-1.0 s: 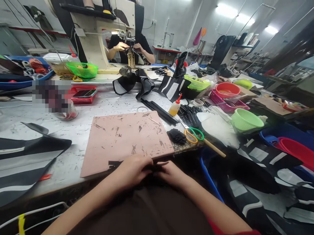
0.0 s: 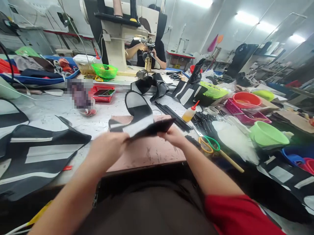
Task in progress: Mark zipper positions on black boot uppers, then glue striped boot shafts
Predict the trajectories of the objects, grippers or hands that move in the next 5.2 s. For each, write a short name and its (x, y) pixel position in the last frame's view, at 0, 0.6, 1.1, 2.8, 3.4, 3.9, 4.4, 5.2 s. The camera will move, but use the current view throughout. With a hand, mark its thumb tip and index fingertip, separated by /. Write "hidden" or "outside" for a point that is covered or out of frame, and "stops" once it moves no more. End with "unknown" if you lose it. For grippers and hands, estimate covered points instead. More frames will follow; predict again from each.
black leather boot upper: (142, 121) (143, 135) (143, 137) (148, 151) stops
left hand: (126, 142)/(125, 143) (134, 160)/(135, 155) (124, 133)/(123, 133) (129, 178)/(132, 172) (127, 179)/(133, 172) (136, 182)/(134, 172) (139, 184)/(135, 171) (144, 178)/(142, 164)
right hand: (157, 133)/(161, 136) (141, 160)/(143, 161) (134, 153)/(136, 157) unknown

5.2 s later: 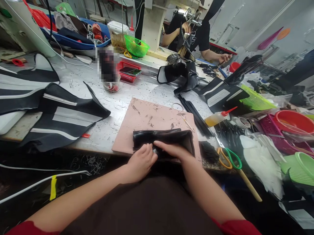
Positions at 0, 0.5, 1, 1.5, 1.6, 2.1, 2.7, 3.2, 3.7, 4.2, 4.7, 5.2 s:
black leather boot upper: (164, 142) (161, 140) (160, 138) (160, 138) (160, 138) (159, 135) (160, 133) (160, 133) (162, 138) (164, 142) (168, 142) (169, 143)
white marking pen: (188, 124) (188, 124) (188, 124) (188, 124) (188, 124) (188, 124) hidden hidden hidden (192, 126) (183, 153) (180, 155)
left hand: (151, 166)/(152, 152) (151, 168)/(154, 155) (157, 165)/(157, 152) (165, 167)/(166, 148) (165, 167)/(167, 148) (171, 164)/(172, 146) (173, 162)/(172, 146) (173, 161)/(173, 146) (144, 140)/(137, 135) (148, 150)/(145, 145) (154, 151)/(155, 148) (153, 154)/(152, 150)

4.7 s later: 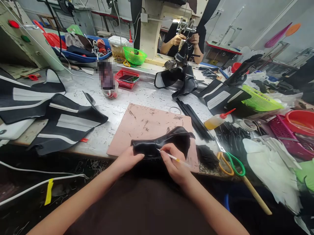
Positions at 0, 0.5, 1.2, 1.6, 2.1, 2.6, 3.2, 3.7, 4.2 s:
white marking pen: (173, 158) (171, 160) (170, 162) (170, 162) (173, 159) (173, 159) (172, 159) (172, 159) (204, 154)
right hand: (161, 153)/(159, 155) (161, 156)/(161, 161) (158, 158)/(158, 164) (158, 158)/(160, 165) (164, 155)/(163, 162) (163, 155)/(162, 162) (162, 155)/(163, 163) (163, 155)/(163, 162) (202, 142)/(199, 150)

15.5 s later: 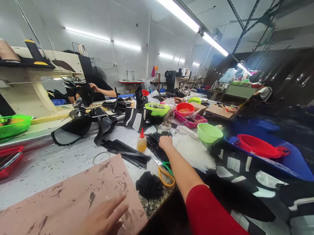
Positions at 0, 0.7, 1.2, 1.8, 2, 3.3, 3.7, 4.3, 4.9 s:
black zipper: hidden (163, 135) (200, 138) (160, 173) (146, 196) hidden outside outside outside
left hand: (116, 219)/(126, 206) (157, 147)/(158, 146) (161, 148)/(160, 146) (165, 188)/(156, 176) (147, 198)/(144, 186) unknown
right hand: (160, 142)/(160, 141) (165, 138)/(163, 141) (205, 135)/(202, 136) (167, 184)/(166, 187) (157, 206)/(158, 213) (156, 149)/(159, 146) outside outside outside

